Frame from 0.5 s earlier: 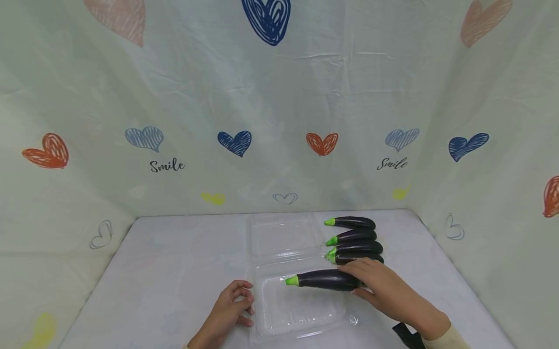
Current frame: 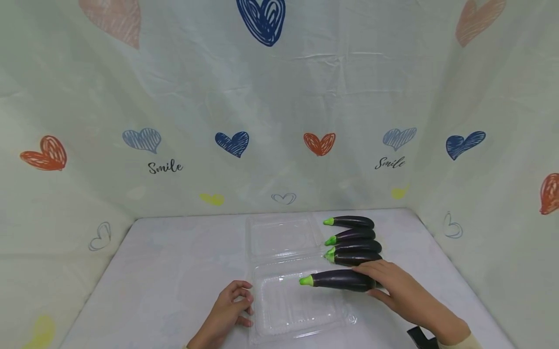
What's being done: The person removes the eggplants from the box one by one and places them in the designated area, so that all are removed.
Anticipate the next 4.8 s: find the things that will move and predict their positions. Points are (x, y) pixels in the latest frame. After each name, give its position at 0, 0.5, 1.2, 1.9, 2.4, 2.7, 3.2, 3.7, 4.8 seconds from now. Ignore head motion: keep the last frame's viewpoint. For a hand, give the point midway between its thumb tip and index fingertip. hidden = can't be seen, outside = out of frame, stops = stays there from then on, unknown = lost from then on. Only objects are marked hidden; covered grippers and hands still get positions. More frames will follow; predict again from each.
dark purple eggplant with green stem: (341, 280) (356, 281) (373, 282) (381, 287) (372, 298) (369, 295) (367, 291) (365, 289) (365, 287)
right hand: (359, 286) (374, 289) (393, 291) (399, 299) (391, 306) (388, 304) (385, 300) (383, 295) (379, 287)

